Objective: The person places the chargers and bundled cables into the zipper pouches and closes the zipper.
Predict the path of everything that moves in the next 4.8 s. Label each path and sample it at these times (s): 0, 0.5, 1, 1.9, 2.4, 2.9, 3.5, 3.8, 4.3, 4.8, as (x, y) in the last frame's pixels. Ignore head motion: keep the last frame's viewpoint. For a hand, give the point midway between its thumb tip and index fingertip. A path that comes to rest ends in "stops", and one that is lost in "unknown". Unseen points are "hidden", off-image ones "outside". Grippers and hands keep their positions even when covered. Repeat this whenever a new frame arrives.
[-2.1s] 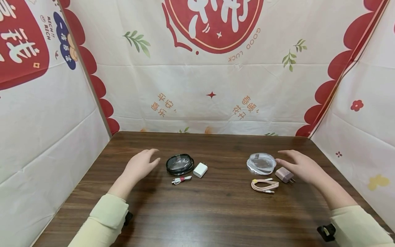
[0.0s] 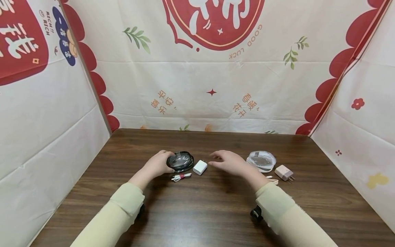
white cable with red tie: (181, 176) (181, 176) (181, 176) (181, 176) (181, 177) (182, 177) (181, 178) (182, 179) (185, 173) (185, 163)
left hand: (181, 164) (182, 163) (183, 162) (181, 154) stops
right hand: (216, 159) (211, 160) (207, 162) (199, 170) (195, 177) (196, 178) (198, 177) (196, 178) (196, 172) (196, 162)

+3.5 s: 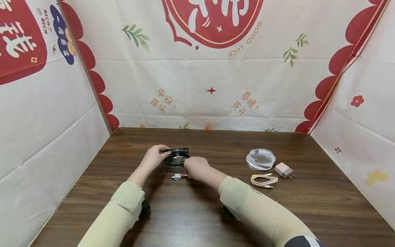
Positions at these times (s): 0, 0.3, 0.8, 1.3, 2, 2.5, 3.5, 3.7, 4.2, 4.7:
white cable with red tie: (181, 176) (182, 177) (185, 171) (185, 161) (182, 159) stops
right hand: (198, 175) (196, 176) (196, 170) (196, 161) (194, 159) (193, 158) (194, 158) (195, 156) (202, 158) (206, 164)

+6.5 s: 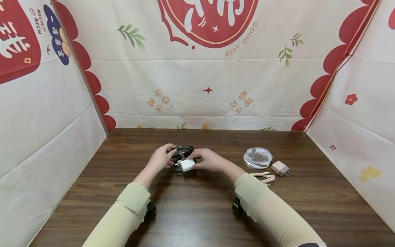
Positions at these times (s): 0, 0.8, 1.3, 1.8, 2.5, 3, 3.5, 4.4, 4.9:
left hand: (184, 150) (185, 150) (186, 150) (186, 151) (188, 159) (188, 162) (186, 158) stops
right hand: (195, 164) (193, 165) (195, 166) (199, 158) (200, 151) (198, 152) (195, 158) (196, 163) (196, 164)

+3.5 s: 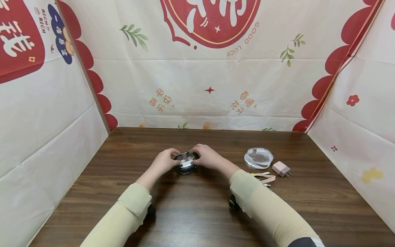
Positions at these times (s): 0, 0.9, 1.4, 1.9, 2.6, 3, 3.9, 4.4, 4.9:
left hand: (187, 158) (188, 156) (188, 157) (186, 160) (184, 165) (183, 160) (182, 155) (181, 151) (187, 152)
right hand: (196, 158) (197, 163) (197, 163) (198, 161) (201, 159) (203, 163) (199, 170) (202, 167) (202, 165)

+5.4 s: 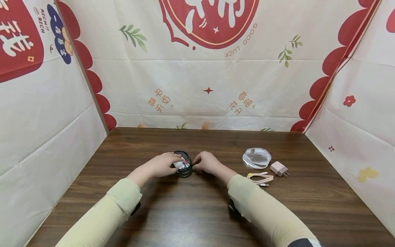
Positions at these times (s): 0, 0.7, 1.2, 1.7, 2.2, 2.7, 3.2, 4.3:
right hand: (198, 167) (200, 168) (201, 167) (201, 169) (202, 170) (201, 173) (198, 177) (202, 171)

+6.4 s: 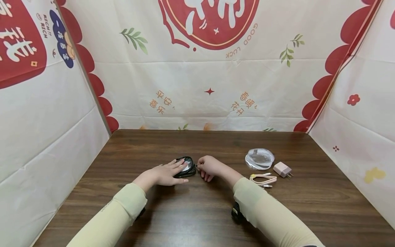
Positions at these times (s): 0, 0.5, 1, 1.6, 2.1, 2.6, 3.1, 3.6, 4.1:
right hand: (205, 170) (205, 173) (202, 177) (203, 174) (206, 168) (206, 166) (206, 167) (207, 168) (208, 169)

